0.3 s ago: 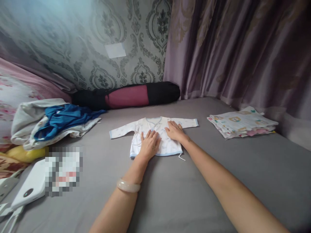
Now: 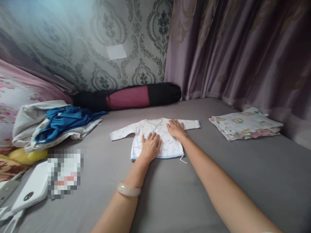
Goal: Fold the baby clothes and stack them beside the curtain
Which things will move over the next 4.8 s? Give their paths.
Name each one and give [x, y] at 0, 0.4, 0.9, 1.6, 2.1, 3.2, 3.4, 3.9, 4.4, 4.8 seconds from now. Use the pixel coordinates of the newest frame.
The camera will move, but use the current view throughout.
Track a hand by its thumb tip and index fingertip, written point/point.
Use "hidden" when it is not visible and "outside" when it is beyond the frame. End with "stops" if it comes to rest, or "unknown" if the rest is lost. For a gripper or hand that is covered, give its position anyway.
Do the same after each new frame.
left hand: [160, 141]/[160, 137] [160, 141]/[160, 137] [160, 141]/[160, 137] [160, 141]/[160, 137] [159, 141]/[160, 138] [144, 134]/[145, 131] stops
right hand: [168, 124]/[169, 122] [176, 123]/[176, 121] [192, 124]/[188, 122] [198, 124]/[199, 124] [193, 119]/[191, 119] [169, 115]/[171, 113] [164, 118]/[167, 116] [159, 123]/[159, 120] [157, 124]/[155, 121] [152, 130]/[151, 125]

